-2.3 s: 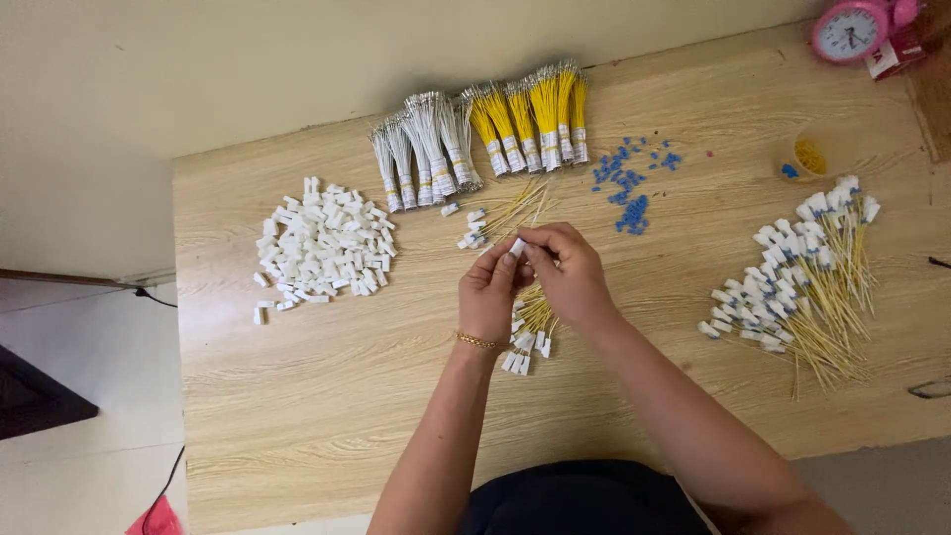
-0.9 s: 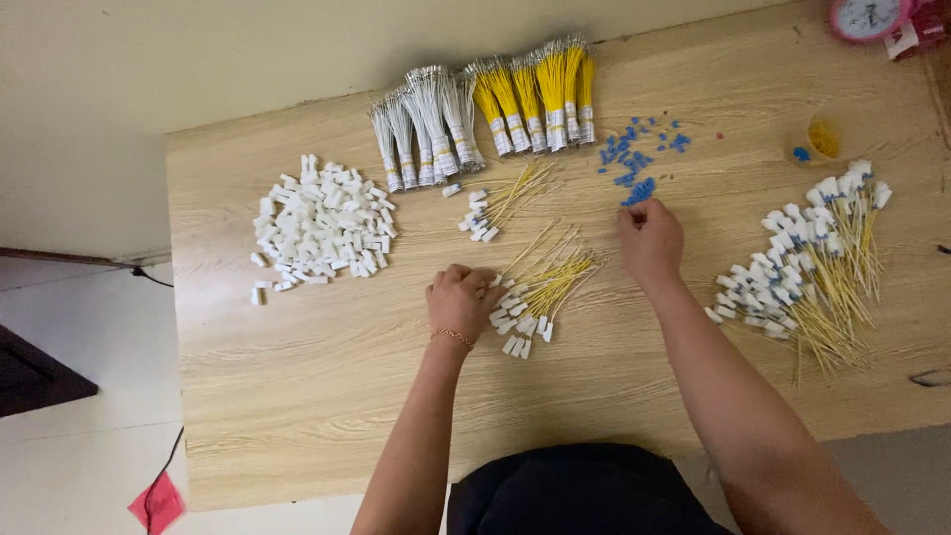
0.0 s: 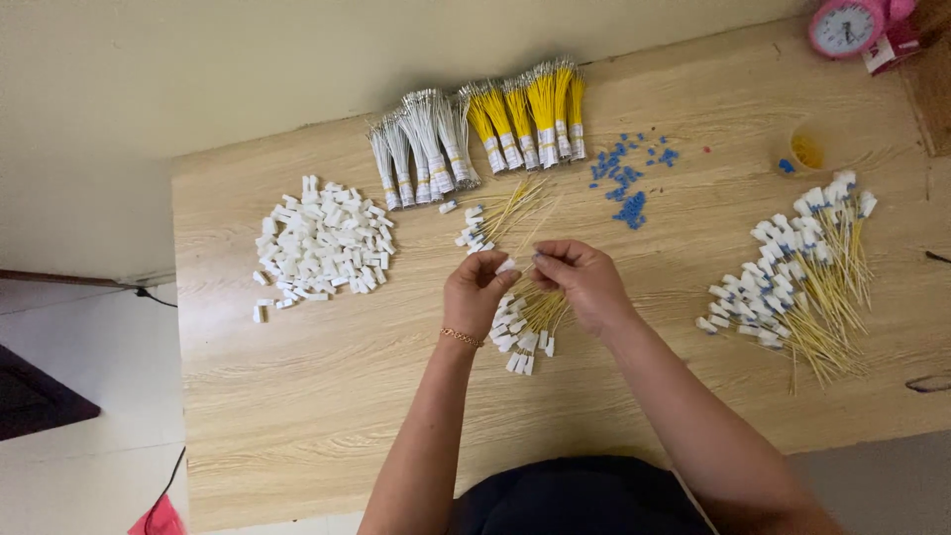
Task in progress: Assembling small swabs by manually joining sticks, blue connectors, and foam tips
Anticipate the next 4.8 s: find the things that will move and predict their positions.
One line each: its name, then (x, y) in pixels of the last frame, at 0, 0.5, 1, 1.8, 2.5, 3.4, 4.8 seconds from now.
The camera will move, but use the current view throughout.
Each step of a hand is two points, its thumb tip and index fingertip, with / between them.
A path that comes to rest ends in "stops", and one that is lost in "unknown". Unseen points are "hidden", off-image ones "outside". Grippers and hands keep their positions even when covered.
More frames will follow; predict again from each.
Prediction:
white-tipped yellow stick: (513, 259) (528, 244) (533, 243) (530, 238) (454, 255) stops
white-tipped yellow stick: hidden hidden hidden hidden (479, 308) (484, 258) (523, 247)
small blue connector: hidden hidden hidden hidden hidden (559, 238) (521, 249)
left hand: (519, 275)/(504, 257) (514, 263)/(512, 242) (527, 263)/(521, 244) (520, 257)/(516, 241) (472, 303)/(465, 287) (462, 250)/(459, 242) (515, 262)/(511, 254)
right hand: (535, 259)/(538, 246) (546, 250)/(552, 242) (531, 245)/(535, 241) (538, 254)/(528, 233) (618, 219)/(622, 216) (562, 245)/(561, 233) (524, 250)/(525, 249)

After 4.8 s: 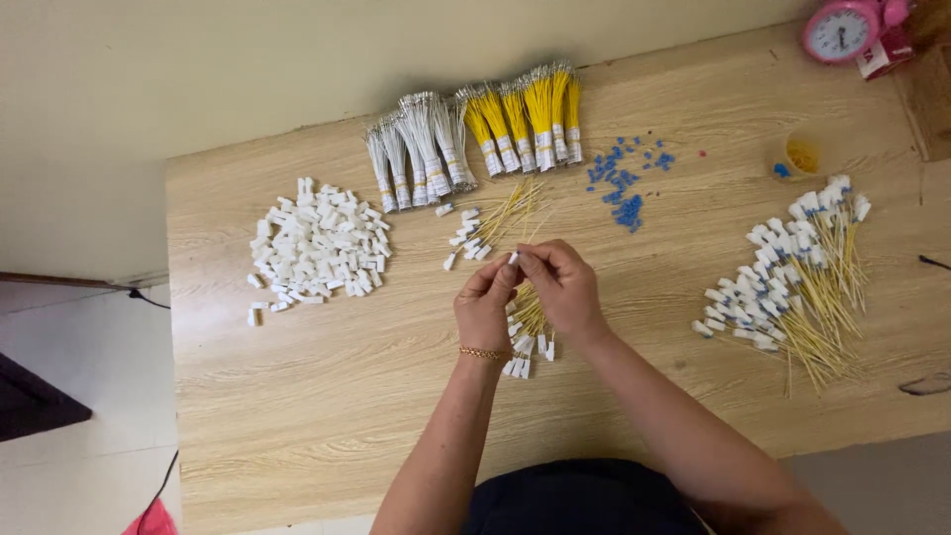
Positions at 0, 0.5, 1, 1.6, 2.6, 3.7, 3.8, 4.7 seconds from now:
white-tipped yellow stick: (519, 251) (498, 244) (484, 251) stops
white-tipped yellow stick: hidden hidden hidden (477, 313) (500, 269) (518, 250) (519, 249) (437, 230)
small blue connector: hidden hidden hidden hidden (505, 269) (514, 252) (513, 252) (439, 228)
left hand: (511, 266)/(506, 258) (500, 251)/(495, 246) (473, 314)/(465, 301) (479, 320)/(470, 309) (481, 266)/(496, 265) (505, 266)/(505, 254) (501, 265)/(504, 254) (472, 284)/(467, 272)
right hand: (520, 255)/(520, 253) (542, 248)/(542, 239) (595, 195)/(599, 189) (587, 191)/(591, 192) (509, 264)/(518, 252) (518, 246)/(516, 251) (518, 247)/(515, 255) (607, 190)/(610, 191)

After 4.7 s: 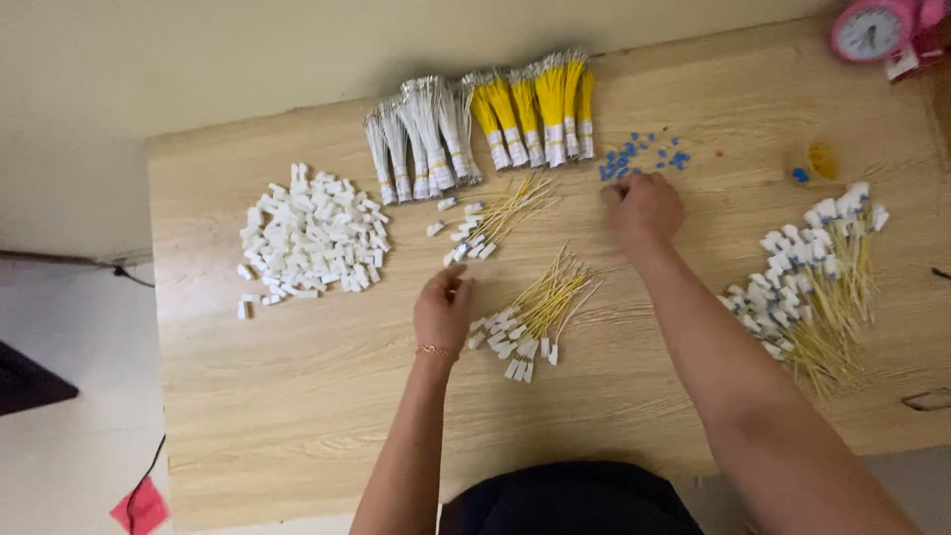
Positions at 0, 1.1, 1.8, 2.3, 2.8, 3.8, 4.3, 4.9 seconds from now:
white-tipped yellow stick: (481, 320) (495, 282) (513, 270) (525, 272) (522, 274) (521, 264) (438, 231) (437, 233)
small blue connector: hidden (549, 276) (521, 279) (520, 275) (520, 275) hidden hidden hidden
left hand: (475, 284)/(470, 271) (483, 282)/(486, 268) (494, 287)/(498, 270) (510, 291)/(511, 275) (512, 289)/(513, 272) (502, 272)/(509, 261) (461, 267)/(438, 247) (474, 331)/(472, 321)
right hand: (618, 188)/(620, 189) (555, 274)/(544, 263) (527, 282)/(519, 269) (520, 281)/(518, 272) (526, 278)/(523, 270) (524, 277)/(515, 265) (628, 236)/(640, 239) (638, 219)/(650, 224)

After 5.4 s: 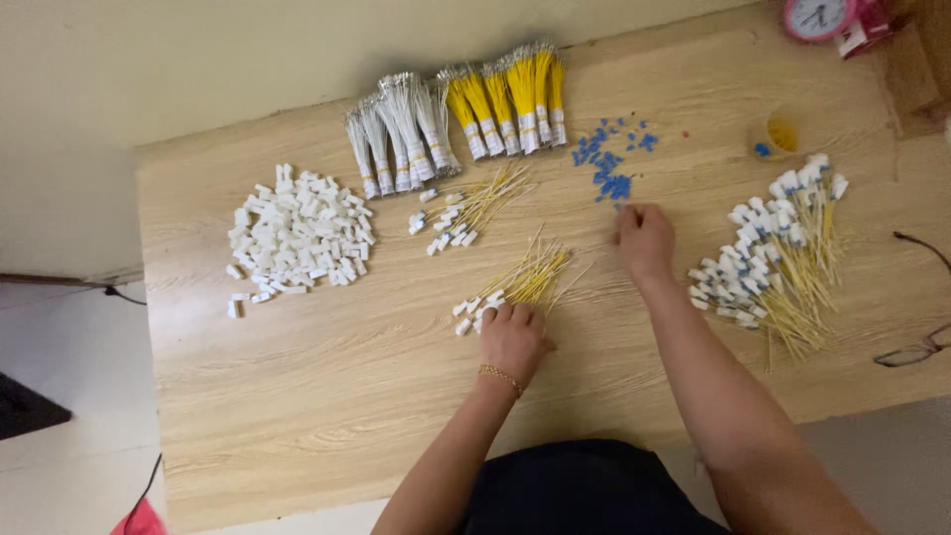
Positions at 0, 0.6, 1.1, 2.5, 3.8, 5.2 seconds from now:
white-tipped yellow stick: hidden (491, 266) (505, 249) (501, 247) (444, 241) hidden
small blue connector: hidden (567, 235) (527, 245) (497, 250) hidden hidden
left hand: (553, 347)/(537, 323) (491, 271)/(489, 267) (490, 263)/(487, 248) (494, 257)/(490, 251) (533, 326)/(522, 317) (487, 271)/(480, 253)
right hand: (624, 209)/(626, 216) (572, 233)/(558, 234) (532, 245)/(528, 244) (502, 254)/(498, 245) (581, 254)/(584, 244) (548, 260)/(535, 247)

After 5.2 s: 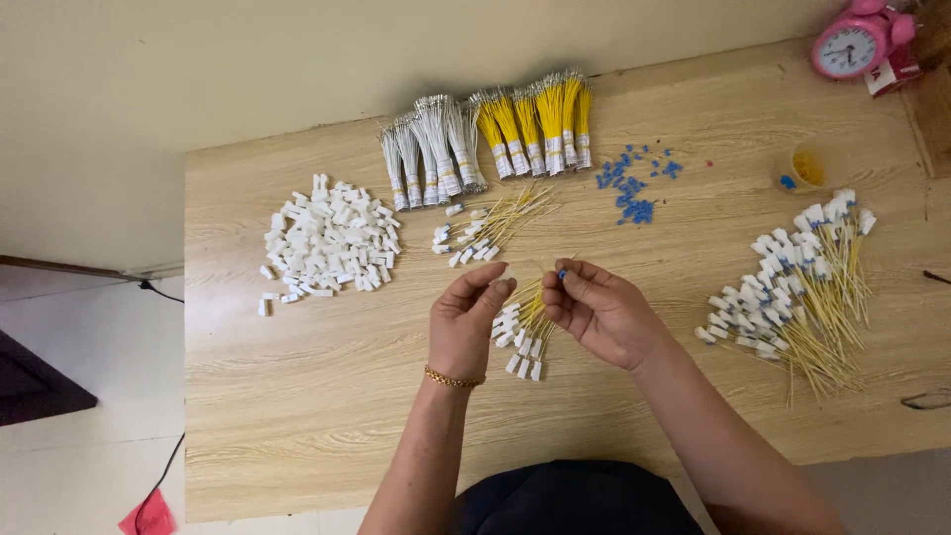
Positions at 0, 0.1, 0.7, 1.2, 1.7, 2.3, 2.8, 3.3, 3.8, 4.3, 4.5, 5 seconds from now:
white-tipped yellow stick: (511, 272) (514, 280) (487, 270) (510, 298) (521, 296) (520, 283) (510, 283) (452, 264) (454, 257) stops
white-tipped yellow stick: hidden hidden hidden hidden hidden hidden hidden hidden (486, 312) (496, 288) (493, 286) (503, 290)
small blue connector: (560, 273) (562, 270) (544, 280) (540, 292) (532, 286) (523, 280) hidden hidden hidden hidden hidden hidden
left hand: (507, 284)/(501, 267) (512, 287)/(505, 269) (472, 281)/(468, 261) (497, 302)/(493, 288) (520, 309)/(510, 291) (515, 298)/(509, 284) (503, 292)/(500, 280) (463, 274)/(450, 251) (478, 321)/(476, 309) (485, 299)/(487, 288) (492, 303)/(485, 284) (500, 301)/(498, 287)
right hand: (566, 277)/(554, 264) (570, 273)/(557, 262) (553, 279)/(544, 271) (546, 280)/(534, 288) (531, 283)/(536, 281) (527, 281)/(517, 280) (515, 288)/(510, 279) (613, 221)/(626, 223) (613, 227)/(616, 226) (498, 287)/(499, 282) (496, 289)/(497, 284) (500, 291)/(505, 286)

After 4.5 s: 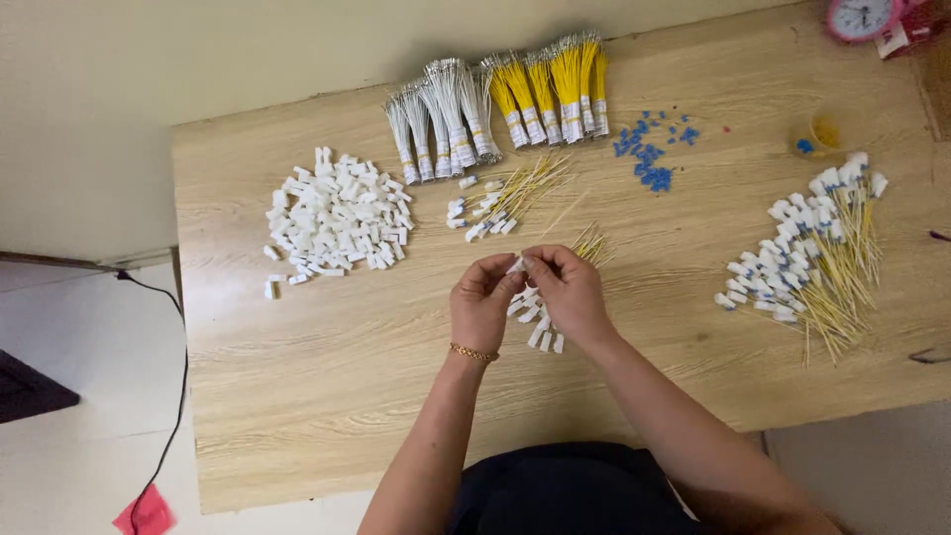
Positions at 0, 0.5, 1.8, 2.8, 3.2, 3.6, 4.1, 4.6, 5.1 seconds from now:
white-tipped yellow stick: (522, 259) (535, 261) (533, 235) hidden hidden hidden hidden hidden hidden
white-tipped yellow stick: hidden hidden hidden (515, 292) (513, 265) (520, 247) (538, 240) stops
small blue connector: hidden hidden hidden hidden (599, 232) (541, 245) stops
left hand: (520, 276)/(512, 257) (531, 274)/(527, 260) (520, 242)/(517, 233) (516, 303)/(512, 287) (513, 280)/(503, 265) (511, 255)/(508, 242) (526, 260)/(522, 244) (531, 257)/(528, 242) (534, 259)/(531, 244)
right hand: (526, 262)/(526, 257) (536, 262)/(539, 257) (547, 232)/(543, 224) (670, 193)/(674, 195) (606, 235)/(601, 234) (546, 247)/(540, 239) stops

